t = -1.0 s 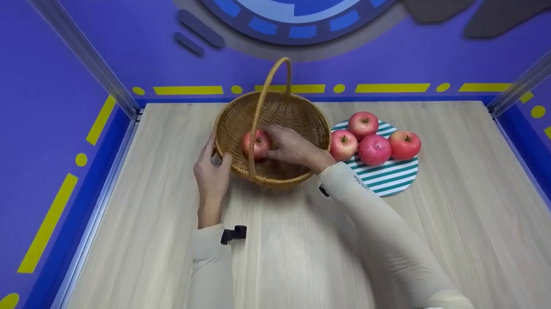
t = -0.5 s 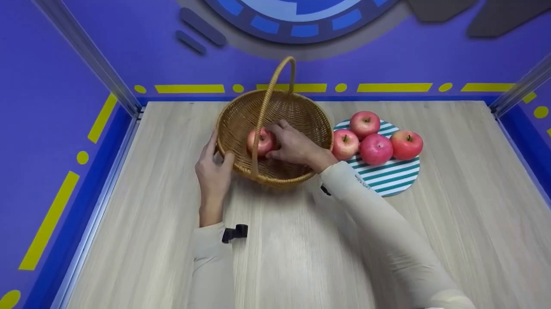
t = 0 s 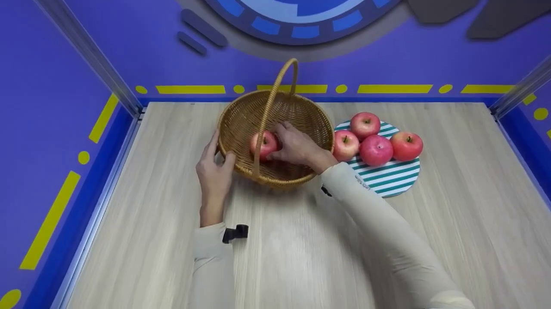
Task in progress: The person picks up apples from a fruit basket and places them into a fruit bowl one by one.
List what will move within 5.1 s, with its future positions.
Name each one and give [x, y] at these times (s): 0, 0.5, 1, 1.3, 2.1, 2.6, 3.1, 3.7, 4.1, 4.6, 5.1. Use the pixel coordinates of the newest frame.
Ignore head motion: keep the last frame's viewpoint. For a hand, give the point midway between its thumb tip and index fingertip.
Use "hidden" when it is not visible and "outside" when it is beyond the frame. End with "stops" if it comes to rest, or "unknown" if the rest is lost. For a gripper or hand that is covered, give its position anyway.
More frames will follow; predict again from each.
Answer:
red apple: [263, 145] [264, 147] [265, 148] [268, 147] [277, 131] [301, 128] [329, 130] [353, 135] [363, 139] [379, 146] [385, 157]
right hand: [272, 148] [269, 148] [268, 151] [270, 150] [279, 133] [305, 130] [334, 134] [359, 139] [370, 143] [384, 149] [389, 159]

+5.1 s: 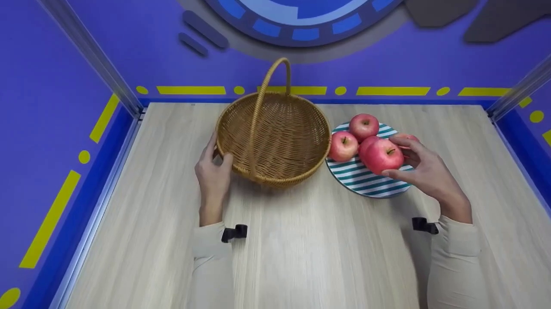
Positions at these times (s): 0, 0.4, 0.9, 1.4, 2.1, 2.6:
red apple: [384, 158] [386, 168] [382, 177] stops
right hand: [388, 160] [391, 169] [386, 179] stops

